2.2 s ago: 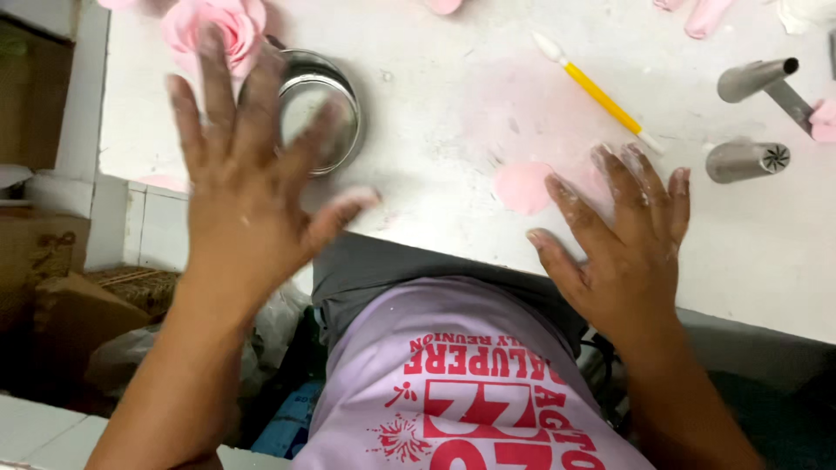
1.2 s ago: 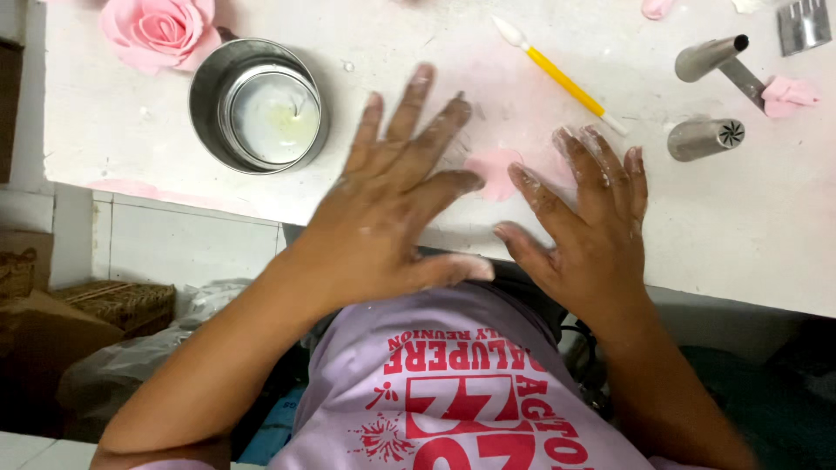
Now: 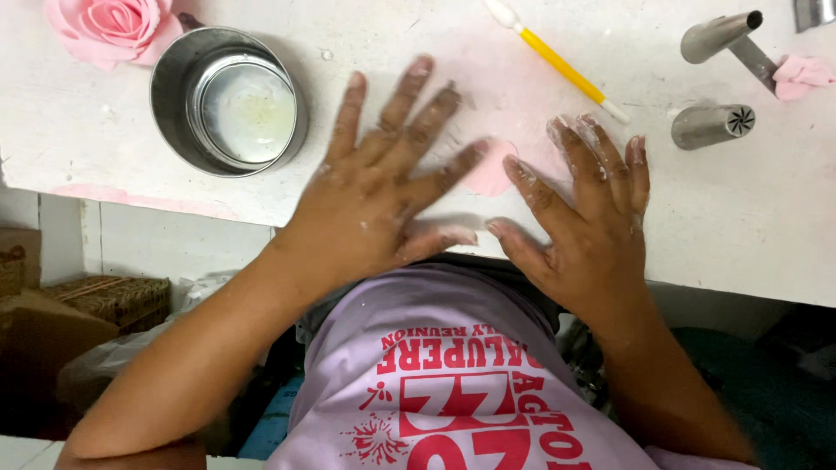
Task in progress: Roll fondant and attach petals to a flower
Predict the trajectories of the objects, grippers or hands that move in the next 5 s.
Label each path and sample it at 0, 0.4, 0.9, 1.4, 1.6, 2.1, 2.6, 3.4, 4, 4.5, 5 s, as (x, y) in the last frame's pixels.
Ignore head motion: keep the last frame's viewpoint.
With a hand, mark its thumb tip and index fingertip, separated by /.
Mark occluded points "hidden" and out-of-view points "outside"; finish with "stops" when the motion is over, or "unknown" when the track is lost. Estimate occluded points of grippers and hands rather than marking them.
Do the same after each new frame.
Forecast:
left hand: (482, 241)/(494, 141) (448, 264)/(444, 160) (342, 214)/(310, 125) (481, 275)/(490, 184) (476, 260)/(479, 174) (472, 270)/(481, 193) (422, 258)/(421, 168) (308, 184)/(249, 140) (489, 298)/(502, 173) (583, 254)/(593, 175) (531, 275)/(568, 182)
right hand: (491, 218)/(507, 161) (491, 217)/(510, 161) (486, 222)/(505, 163) (484, 224)/(503, 158) (485, 224)/(502, 157) (483, 225)/(504, 158) (483, 227)/(505, 158) (564, 213)/(601, 152) (564, 209)/(606, 144) (571, 208)/(609, 148) (575, 209)/(607, 146)

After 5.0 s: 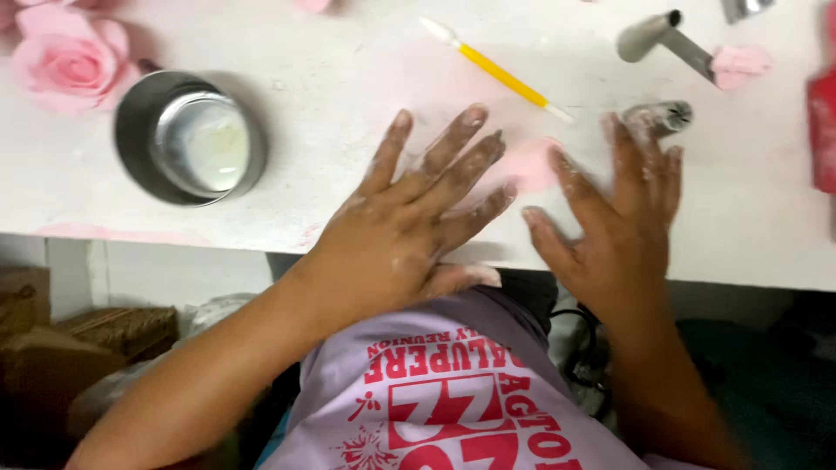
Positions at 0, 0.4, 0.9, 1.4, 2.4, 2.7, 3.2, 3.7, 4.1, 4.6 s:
left hand: (486, 277)/(507, 184) (251, 199)/(213, 118) (184, 203)/(187, 107) (534, 275)/(549, 164) (538, 238)/(540, 142) (520, 244)/(536, 155) (529, 256)/(545, 168) (547, 243)/(547, 147) (516, 279)/(534, 185) (508, 331)/(554, 259)
right hand: (530, 210)/(552, 147) (529, 216)/(557, 151) (525, 224)/(560, 155) (518, 228)/(560, 149) (522, 227)/(558, 151) (520, 224)/(559, 149) (522, 224)/(558, 148) (516, 229)/(558, 148) (520, 229)/(562, 149) (494, 295)/(464, 141)

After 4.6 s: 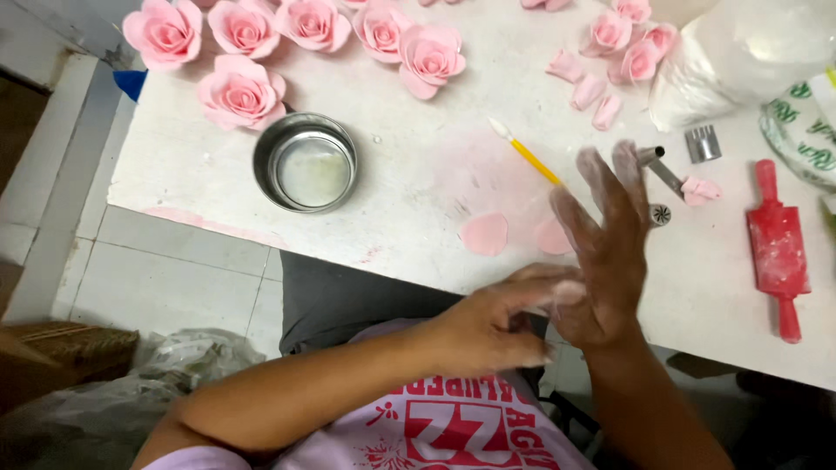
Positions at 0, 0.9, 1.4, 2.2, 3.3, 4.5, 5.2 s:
partly built pink fondant rose: (430, 59) (425, 61) (420, 58) (522, 234) (516, 292) (534, 330) (432, 248)
left hand: (544, 354)/(586, 298) (433, 345)/(471, 317) (422, 344)/(461, 314) (458, 196)/(480, 172) (493, 296)/(502, 255) (491, 345)/(528, 271) (413, 292)/(418, 203)
right hand: (572, 295)/(562, 198) (449, 50)/(452, 65) (431, 64)/(457, 69) (526, 259)/(551, 218) (506, 284)/(551, 255) (562, 296)/(575, 300) (462, 298)/(487, 225)

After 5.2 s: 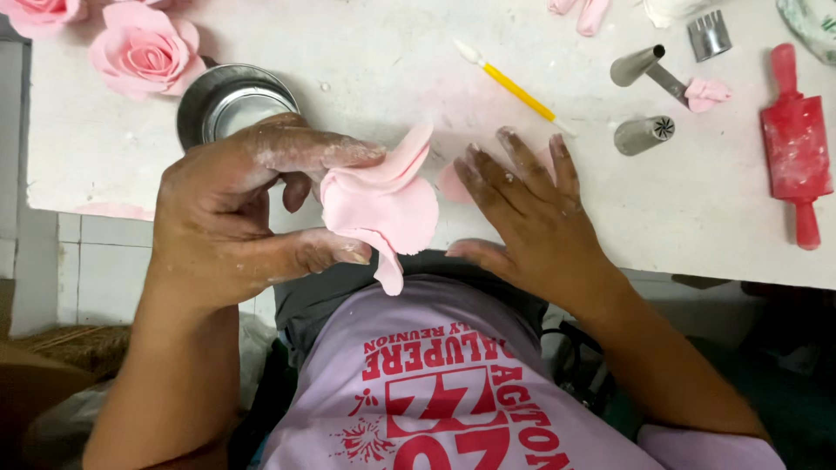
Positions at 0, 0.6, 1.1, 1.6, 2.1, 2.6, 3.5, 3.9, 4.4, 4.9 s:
partly built pink fondant rose: (380, 206) (384, 206) (428, 175) (451, 158) (460, 159) (461, 155) (461, 152) (460, 159) (454, 150) (452, 145)
flat pink fondant petal: (456, 181) (464, 244) (560, 236) (505, 203) (522, 189) (521, 195) (518, 177) (526, 166) (521, 159) (530, 154)
left hand: (372, 260)/(358, 152) (373, 245)/(362, 163) (431, 217)/(410, 144) (458, 196)/(438, 132) (468, 204)/(451, 134) (466, 198)/(452, 131) (472, 195)/(451, 131) (476, 208)/(452, 134) (469, 201)/(447, 120) (474, 199)/(442, 119)
right hand: (445, 252)/(460, 167) (466, 250)/(465, 220) (531, 236)/(544, 216) (497, 216)/(505, 185) (514, 182)/(533, 143) (523, 190)/(559, 145) (514, 173)/(558, 143) (506, 163)/(535, 148) (528, 172)/(554, 145) (540, 157)/(579, 125)

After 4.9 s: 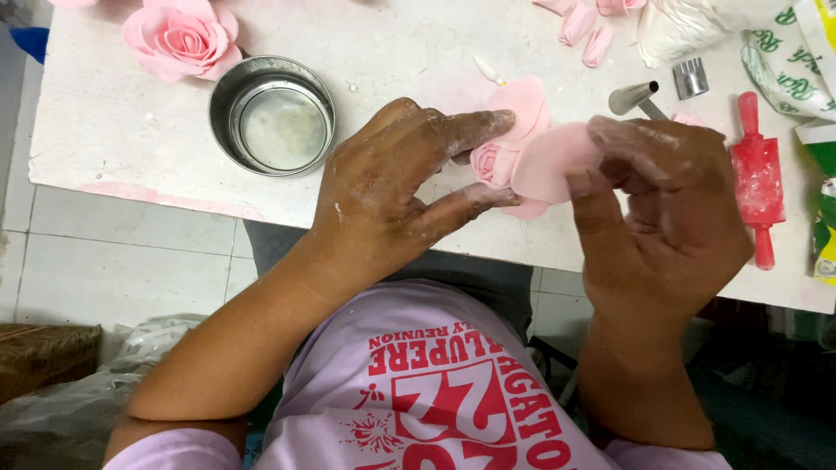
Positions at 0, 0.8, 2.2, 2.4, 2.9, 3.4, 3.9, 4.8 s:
partly built pink fondant rose: (504, 146) (506, 148) (553, 230) (522, 236) (575, 244) (571, 235) (576, 231) (579, 227)
flat pink fondant petal: (555, 163) (551, 167) (575, 243) (545, 248) (585, 247) (584, 236) (590, 239) (591, 239)
left hand: (517, 197)/(500, 121) (509, 198)/(501, 118) (567, 263)/(589, 164) (599, 273)/(637, 145) (611, 276)/(661, 195) (605, 267)/(639, 233) (585, 256)/(608, 214) (588, 250)/(623, 177)
right hand: (578, 163)/(616, 137) (549, 180)/(564, 148) (553, 205)/(489, 192) (537, 213)/(498, 197) (521, 190)/(524, 190) (503, 200)/(510, 200) (526, 197)/(515, 187) (559, 197)/(544, 200)

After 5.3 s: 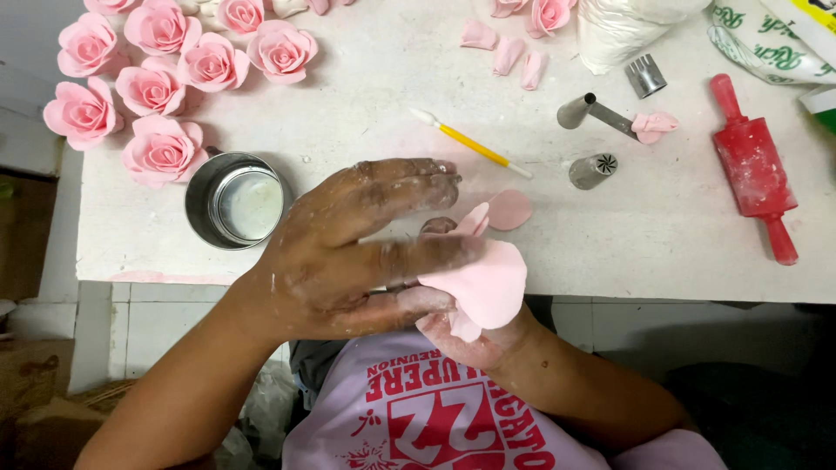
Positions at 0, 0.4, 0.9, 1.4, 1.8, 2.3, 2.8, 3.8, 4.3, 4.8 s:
partly built pink fondant rose: (470, 274) (456, 274) (458, 279) (469, 293) (465, 321) (429, 302) (414, 264) (400, 236) (413, 196) (407, 180)
flat pink fondant petal: (485, 281) (472, 283) (474, 288) (473, 325) (460, 366) (428, 350) (418, 305) (408, 270) (425, 229) hidden
flat pink fondant petal: (508, 209) (508, 209) (508, 209) (508, 209) (508, 209) (501, 230) (495, 250) (519, 280) (516, 201) (464, 190)
left hand: (453, 293)/(467, 244) (442, 304)/(468, 279) (429, 334)/(461, 284) (420, 342)/(424, 230) (435, 366)/(441, 277) (407, 346)/(405, 270) (405, 295)/(395, 235) (401, 263)/(388, 210) (419, 227)/(391, 177) (419, 212)/(391, 159)
right hand: (463, 252)/(444, 247) (423, 255)/(414, 247) (441, 260)/(418, 250) (494, 275)/(447, 270) (474, 284)/(460, 248) (473, 261)/(477, 206) (494, 295)/(496, 228) (518, 280)/(523, 269) (534, 214)/(564, 195) (481, 202)/(497, 181)

